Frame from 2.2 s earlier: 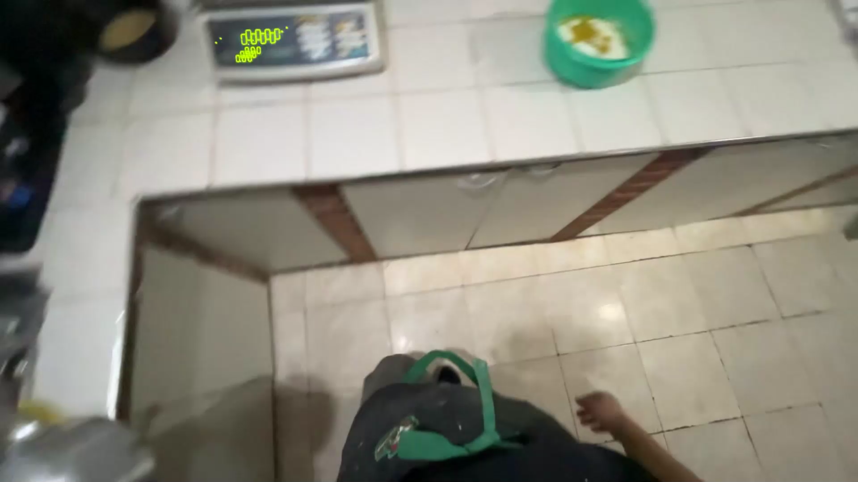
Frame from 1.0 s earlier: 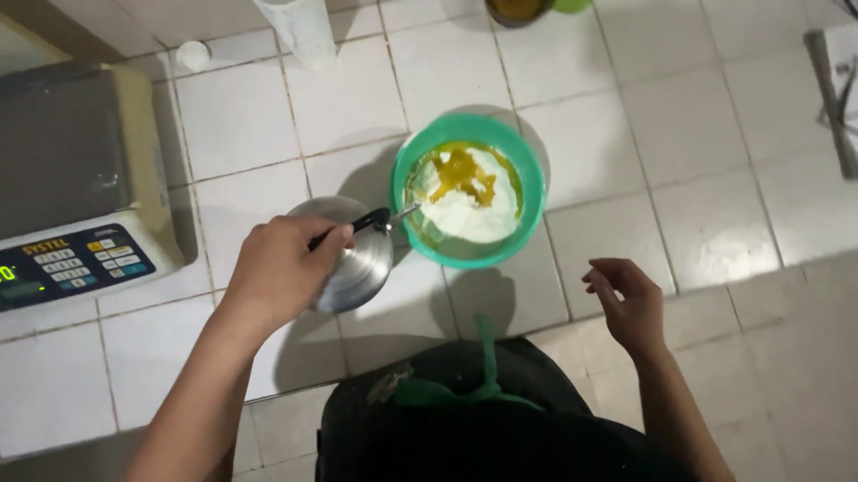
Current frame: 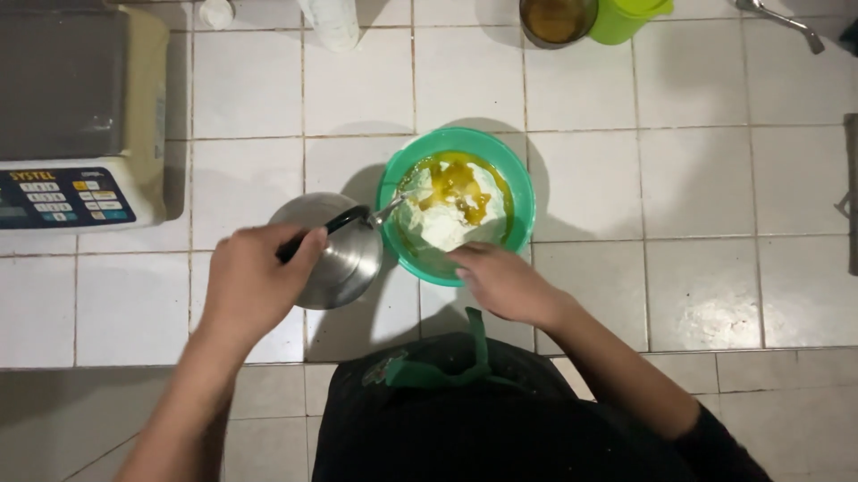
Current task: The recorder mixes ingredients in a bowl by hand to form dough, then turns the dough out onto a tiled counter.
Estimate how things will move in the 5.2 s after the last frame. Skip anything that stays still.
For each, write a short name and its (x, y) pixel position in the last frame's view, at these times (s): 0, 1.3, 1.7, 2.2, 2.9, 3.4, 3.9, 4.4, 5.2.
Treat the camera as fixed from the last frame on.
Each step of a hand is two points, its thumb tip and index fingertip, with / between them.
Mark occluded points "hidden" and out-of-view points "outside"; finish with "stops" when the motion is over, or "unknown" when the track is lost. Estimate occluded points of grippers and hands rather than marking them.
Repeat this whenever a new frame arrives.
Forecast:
metal kettle with black handle: (326, 250) (276, 274) stops
green plastic mixing bowl: (456, 206) (410, 211) (410, 213) stops
flour dough mixture: (453, 205) (427, 210) stops
left hand: (323, 235)/(315, 246) (395, 267)/(367, 238) (392, 261)/(371, 228) (390, 262)/(369, 223) (393, 261)/(373, 220) (395, 260)/(374, 223) (396, 258)/(376, 222) (391, 253)/(369, 216) (397, 254)/(377, 216)
right hand: (463, 276)/(448, 259) (453, 235)/(442, 208) (469, 240)/(455, 227) (477, 257)/(465, 253) (493, 235)/(488, 231) (480, 255)/(485, 250) (445, 243)/(444, 221) (444, 257)/(443, 254) (495, 233)/(511, 232)

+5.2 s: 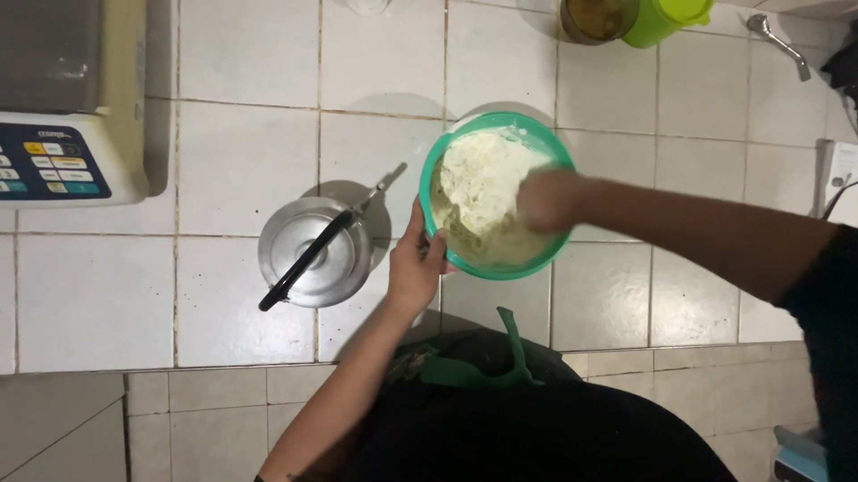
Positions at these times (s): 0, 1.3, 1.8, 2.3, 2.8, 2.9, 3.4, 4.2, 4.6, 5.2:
green plastic mixing bowl: (497, 195) (501, 188) (508, 194) (519, 206) (521, 209) (523, 205) (520, 194) (535, 200) (530, 187) (530, 205)
flour dough mixture: (488, 193) (486, 190) (494, 192) (501, 199) (499, 203) (495, 199) (489, 199) (494, 203) (491, 201) (505, 212)
left hand: (442, 234)/(419, 192) (438, 226)/(414, 183) (444, 217)/(426, 175) (452, 210)/(439, 173) (453, 209)/(439, 166) (455, 211)/(442, 165) (454, 206)/(442, 156) (463, 199)/(457, 147) (468, 176)/(459, 128) (474, 168)/(478, 135)
right hand: (526, 219)/(540, 219) (506, 187)/(491, 173) (478, 225)/(466, 218) (478, 243)/(477, 242) (539, 208)/(541, 198) (524, 188)/(526, 178) (494, 175)/(491, 165) (518, 176)/(523, 162) (492, 177)/(484, 166) (468, 210)/(465, 208)

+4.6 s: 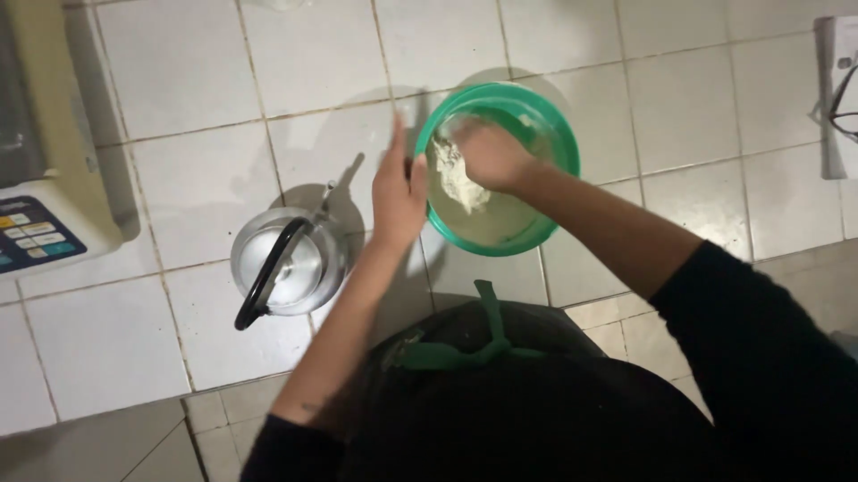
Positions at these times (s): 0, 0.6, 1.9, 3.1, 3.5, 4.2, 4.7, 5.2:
green plastic mixing bowl: (496, 169) (500, 185) (493, 193) (469, 187) (490, 194) (475, 208) (475, 209) (475, 197)
flour dough mixture: (472, 183) (486, 193) (468, 221) (458, 196) (484, 179) (471, 197) (476, 193) (464, 212)
left hand: (431, 170)/(410, 123) (434, 161)/(432, 125) (429, 163)/(422, 132) (405, 172)/(399, 155) (425, 143)/(413, 113) (406, 168)/(403, 151) (404, 181)/(405, 162) (426, 146)/(423, 126)
right hand: (467, 160)/(458, 149) (448, 199)/(445, 198) (461, 183)/(447, 166) (462, 157)/(453, 125) (441, 220)/(430, 209) (429, 204)/(423, 193) (434, 208)/(426, 194) (447, 187)/(430, 183)

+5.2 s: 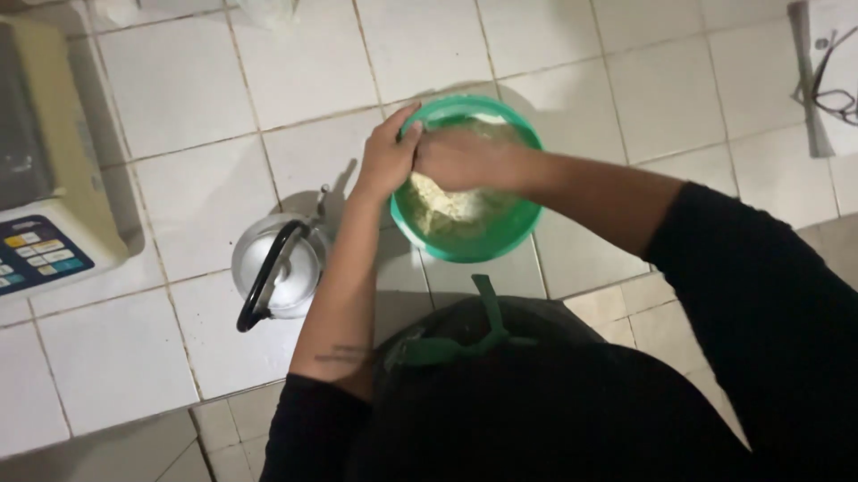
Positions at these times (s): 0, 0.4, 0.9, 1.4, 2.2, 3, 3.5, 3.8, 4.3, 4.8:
metal kettle with black handle: (282, 266) (282, 266) (282, 266) (282, 266) (282, 266) (296, 286) (374, 285) (375, 273) (378, 282) (371, 287)
left hand: (413, 131)/(409, 112) (401, 143)/(393, 128) (400, 143)/(394, 126) (400, 144)/(395, 127) (410, 169)/(366, 140) (286, 289)/(277, 291) (382, 255)/(369, 247) (403, 233)/(390, 240) (406, 231)/(389, 244) (403, 232)/(382, 247)
right hand: (439, 171)/(422, 169) (479, 214)/(469, 144) (464, 179)/(459, 160) (458, 215)/(417, 180) (470, 185)/(466, 160) (468, 182)/(461, 152) (482, 168)/(483, 139) (490, 169)/(493, 141) (492, 176)/(489, 142) (489, 189)/(497, 147)

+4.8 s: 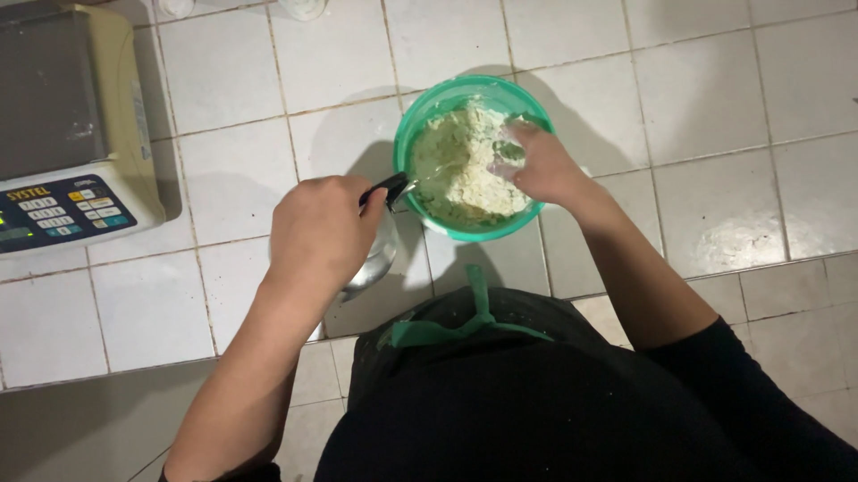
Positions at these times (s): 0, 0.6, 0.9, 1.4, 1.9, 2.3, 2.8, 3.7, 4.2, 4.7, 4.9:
metal kettle with black handle: (357, 248) (328, 248) (311, 261) (289, 260) (267, 249) stops
flour dough mixture: (472, 166) (464, 166) (464, 167) (468, 172) (459, 161) (466, 154) (467, 170) (470, 195) (461, 178) (461, 188) (466, 178)
left hand: (383, 194)/(364, 208) (336, 245)/(318, 242) (296, 254)/(282, 264) (258, 254)/(247, 257) (408, 148)/(390, 125) (395, 148)/(390, 125) (400, 144)/(394, 123) (404, 140)/(404, 124) (400, 136)/(397, 119) (392, 132)/(392, 117) (402, 124)/(402, 110)
right hand: (491, 169)/(504, 127) (498, 219)/(510, 176) (495, 216)/(493, 153) (477, 182)/(500, 130) (455, 201)/(454, 151) (448, 216)/(441, 191) (477, 144)/(490, 126) (438, 163)/(439, 140) (472, 216)/(455, 203) (425, 166)/(423, 157) (454, 214)/(451, 204)

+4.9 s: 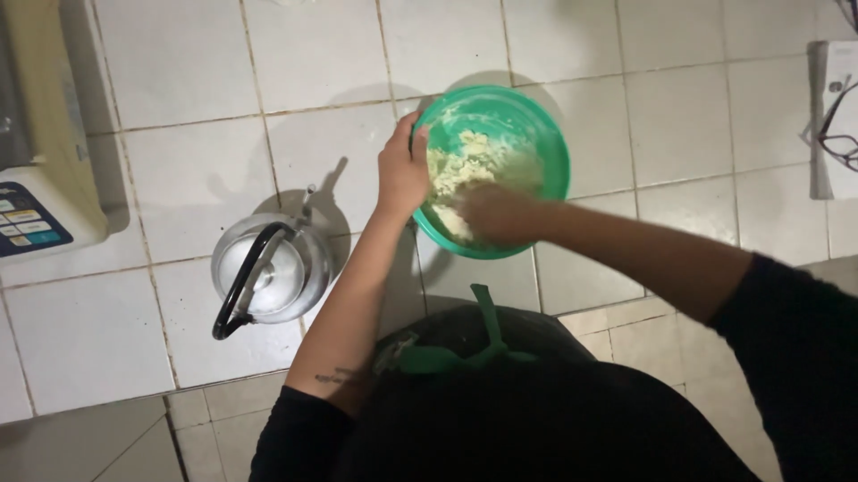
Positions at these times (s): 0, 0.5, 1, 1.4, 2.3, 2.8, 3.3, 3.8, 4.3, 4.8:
green plastic mixing bowl: (489, 171) (486, 159) (493, 175) (486, 178) (474, 175) (483, 176) (478, 173) (480, 151) (486, 175) (486, 175)
flour dough mixture: (472, 185) (467, 172) (465, 192) (464, 192) (447, 197) (463, 202) (454, 190) (464, 175) (462, 194) (463, 201)
left hand: (422, 128)/(419, 112) (419, 146)/(400, 122) (429, 126)/(431, 101) (413, 142)/(394, 126) (424, 106)/(417, 93) (417, 131)/(416, 111) (417, 123)/(418, 107) (405, 144)/(399, 122) (418, 135)/(416, 118) (425, 131)/(424, 114)
right hand: (463, 223)/(458, 212) (471, 128)/(458, 117) (476, 224)/(468, 209) (467, 176)/(458, 160) (460, 207)/(450, 187) (433, 177)/(432, 163) (448, 217)/(429, 194) (439, 134)/(435, 138) (468, 240)/(451, 214) (473, 208)/(473, 199)

